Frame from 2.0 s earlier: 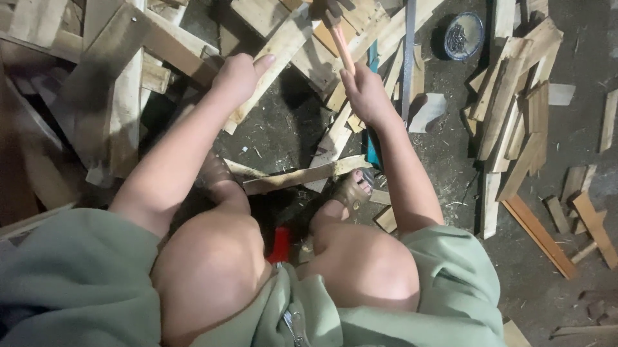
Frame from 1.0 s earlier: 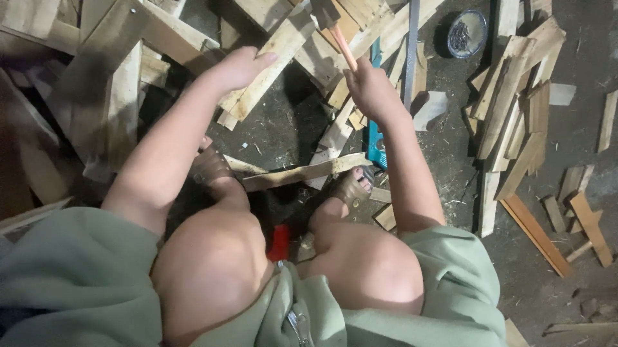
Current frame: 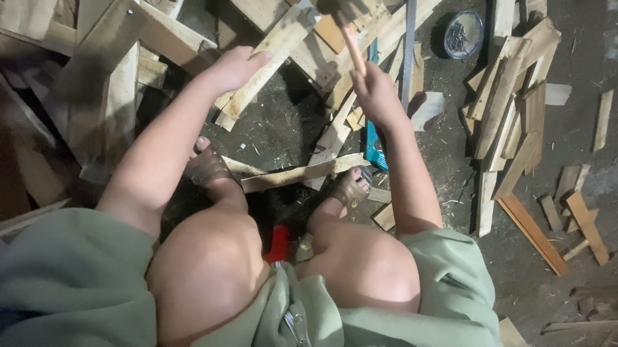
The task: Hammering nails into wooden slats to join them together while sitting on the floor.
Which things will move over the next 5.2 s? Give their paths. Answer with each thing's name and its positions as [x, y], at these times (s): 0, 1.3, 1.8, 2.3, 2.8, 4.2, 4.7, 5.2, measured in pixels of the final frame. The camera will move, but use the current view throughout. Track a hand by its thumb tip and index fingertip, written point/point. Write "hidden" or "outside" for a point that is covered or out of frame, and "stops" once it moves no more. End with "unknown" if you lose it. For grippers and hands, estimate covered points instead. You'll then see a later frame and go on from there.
claw hammer with orange handle: [354, 50] [349, 47] [353, 48] [344, 52] [341, 56] [367, 49] [360, 45] [363, 40]
left hand: [272, 53]/[253, 49] [270, 54]/[257, 65] [269, 54]/[254, 60] [270, 51]/[251, 50] [271, 51]/[251, 51] [268, 53]/[254, 58] [270, 52]/[252, 67] [268, 51]/[250, 65]
right hand: [352, 73]/[353, 82] [347, 67]/[345, 71] [347, 66]/[349, 77] [341, 73]/[339, 74] [336, 76]/[336, 78] [358, 64]/[353, 76] [344, 67]/[348, 77] [348, 62]/[348, 77]

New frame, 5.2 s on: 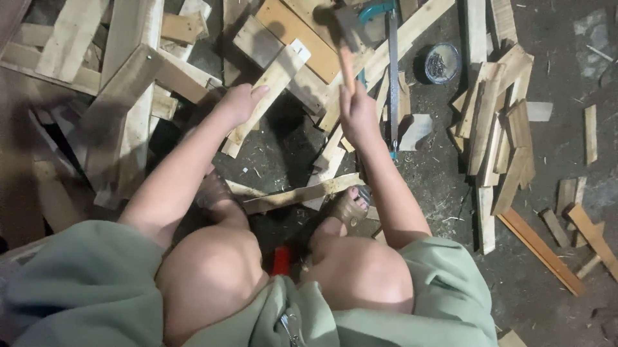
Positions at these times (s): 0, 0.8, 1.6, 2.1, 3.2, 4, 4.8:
claw hammer with orange handle: [348, 70] [341, 73] [331, 76] [340, 75] [326, 78] [331, 76] [336, 74]
right hand: [335, 89]/[337, 102] [335, 92]/[343, 107] [325, 95]/[333, 107] [330, 93]/[337, 105] [321, 98]/[330, 109] [323, 95]/[332, 108] [326, 92]/[334, 107]

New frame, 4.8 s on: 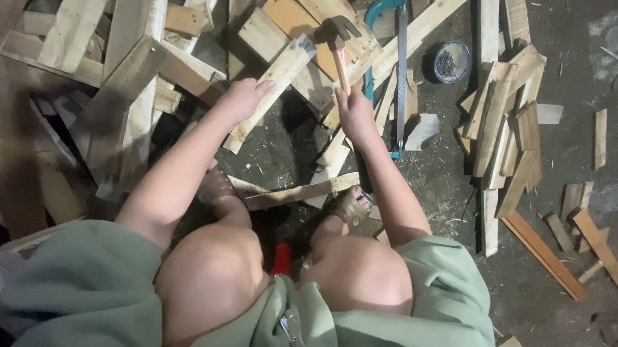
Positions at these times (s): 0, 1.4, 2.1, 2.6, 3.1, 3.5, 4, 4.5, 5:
claw hammer with orange handle: [343, 71] [363, 74] [334, 81] [341, 76] [335, 79] [346, 80] [336, 81] [331, 87] [335, 89]
right hand: [332, 89]/[340, 105] [354, 92]/[349, 101] [335, 99]/[344, 96] [336, 98]/[341, 105] [331, 99]/[338, 114] [334, 100]/[340, 109] [332, 101]/[337, 118] [326, 109]/[332, 119] [327, 106]/[331, 116]

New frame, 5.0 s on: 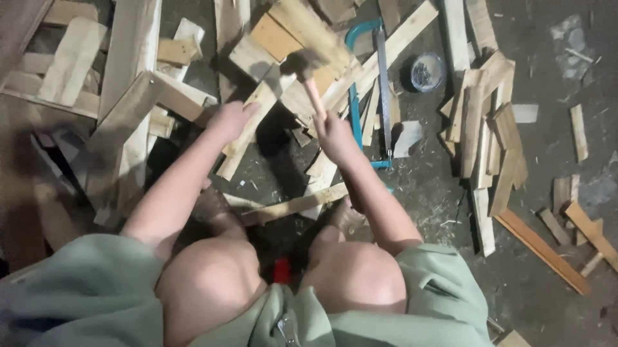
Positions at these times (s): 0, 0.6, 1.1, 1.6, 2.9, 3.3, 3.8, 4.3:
claw hammer with orange handle: [316, 99] [333, 88] [342, 79] [348, 95] [341, 91] [340, 81] [345, 83] [346, 91]
pair of pale wooden slats with white tip: [254, 119] [256, 116] [257, 110] [257, 113] [266, 115] [267, 116] [272, 114] [250, 112]
left hand: [258, 98]/[244, 114] [258, 96]/[243, 112] [262, 97]/[245, 115] [257, 100]/[245, 114] [269, 133]/[259, 127] [273, 130]/[264, 128] [275, 136]/[263, 126] [254, 140]/[239, 132]
right hand: [310, 116]/[315, 125] [322, 105]/[325, 112] [328, 101]/[329, 106] [337, 113]/[338, 123] [338, 105]/[336, 116] [337, 91]/[349, 83] [344, 102]/[355, 98] [342, 108]/[354, 106]

